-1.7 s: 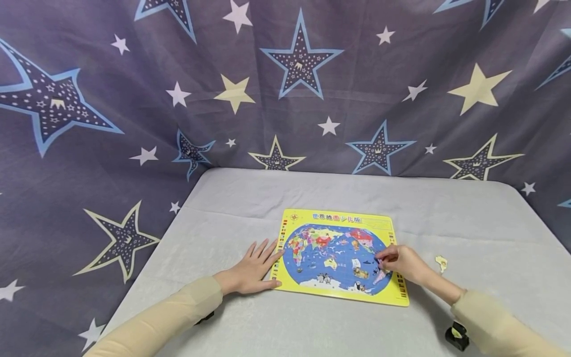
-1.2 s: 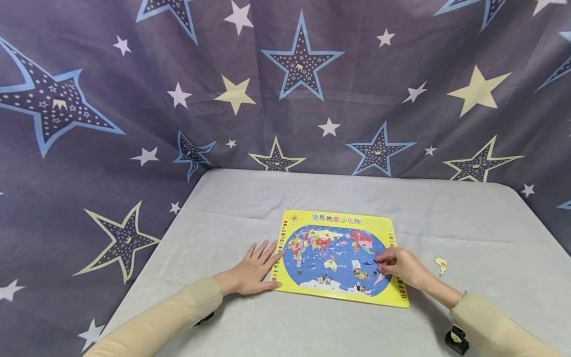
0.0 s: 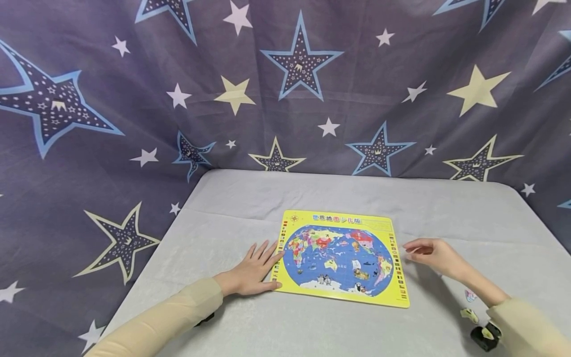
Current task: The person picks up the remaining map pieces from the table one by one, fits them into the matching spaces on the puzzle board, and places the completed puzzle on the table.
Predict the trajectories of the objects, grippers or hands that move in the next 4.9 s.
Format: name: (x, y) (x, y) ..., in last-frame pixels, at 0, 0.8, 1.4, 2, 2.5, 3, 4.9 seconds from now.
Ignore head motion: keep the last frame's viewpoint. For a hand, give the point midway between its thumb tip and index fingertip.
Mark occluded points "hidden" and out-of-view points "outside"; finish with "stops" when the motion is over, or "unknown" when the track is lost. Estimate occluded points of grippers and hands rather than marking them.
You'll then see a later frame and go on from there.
yellow Brazil map piece: (442, 264) (442, 264) (442, 264) (442, 263) (442, 263) (441, 262) (399, 257)
right hand: (398, 250) (422, 250) (431, 257) (431, 262) (430, 264) (431, 264) (393, 252)

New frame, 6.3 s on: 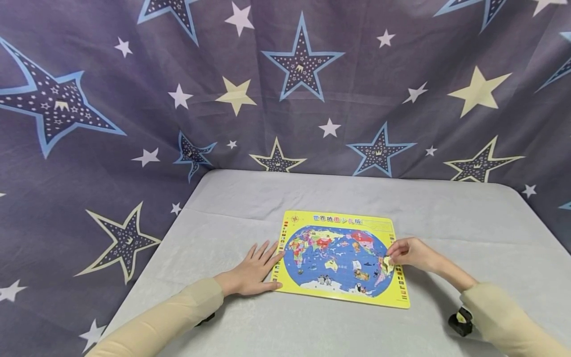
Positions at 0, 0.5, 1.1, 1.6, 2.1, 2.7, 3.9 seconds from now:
right hand: (381, 259) (380, 262) (377, 265) (377, 265) (379, 264) (404, 261) (449, 285)

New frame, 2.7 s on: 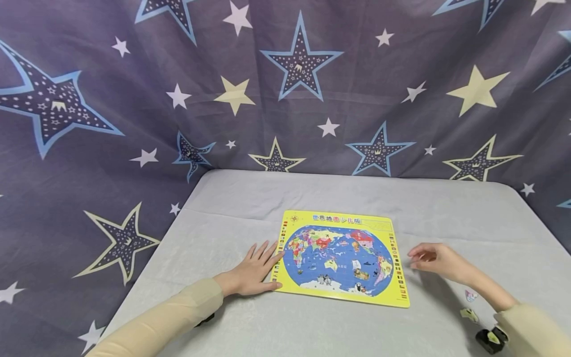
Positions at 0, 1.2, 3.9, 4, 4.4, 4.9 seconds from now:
small lilac map piece: (470, 295) hidden (469, 296) (469, 296) (463, 293) (446, 281)
right hand: (403, 260) (448, 284) (459, 295) (459, 295) (453, 289) (438, 277)

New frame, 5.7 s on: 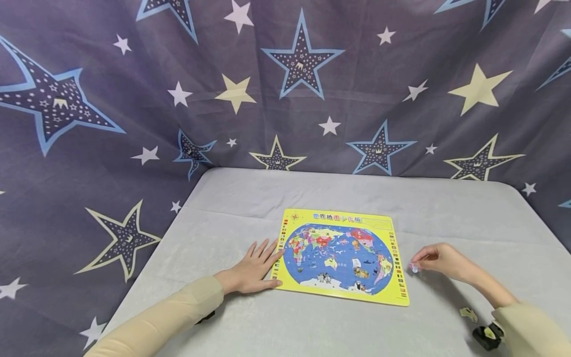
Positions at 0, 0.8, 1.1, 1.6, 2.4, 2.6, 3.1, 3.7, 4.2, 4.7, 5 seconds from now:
small lilac map piece: (415, 267) (383, 260) (368, 258) (346, 256) (315, 259) (309, 259) (301, 260) stops
right hand: (406, 264) (377, 257) (362, 254) (340, 253) (309, 254) (303, 255) (295, 256) (292, 256) stops

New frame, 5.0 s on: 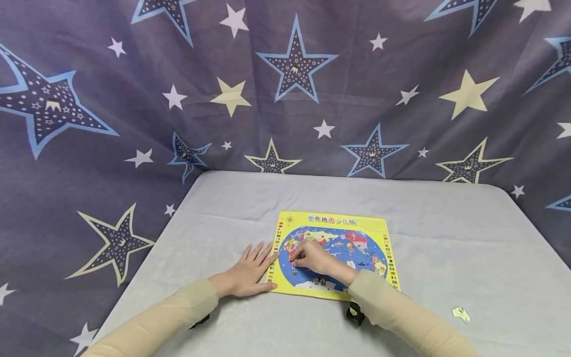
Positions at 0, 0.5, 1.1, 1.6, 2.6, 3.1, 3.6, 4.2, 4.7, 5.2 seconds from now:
right hand: (286, 261) (292, 257) (308, 254) (327, 254) (375, 263) (398, 279) (420, 292) (441, 305) (447, 311) (449, 312)

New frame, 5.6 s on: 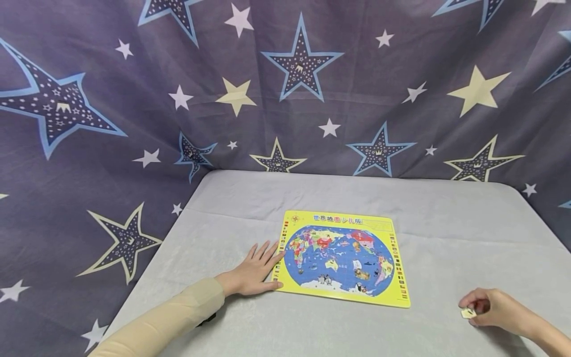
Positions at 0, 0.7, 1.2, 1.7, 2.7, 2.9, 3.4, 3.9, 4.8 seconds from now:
yellow Australia map piece: (468, 313) (468, 313) (468, 312) (466, 309) (423, 283) (411, 278) (383, 267) (365, 263) (342, 263)
right hand: (458, 314) (458, 314) (457, 313) (452, 302) (411, 277) (400, 271) (374, 262) (356, 257) (334, 257)

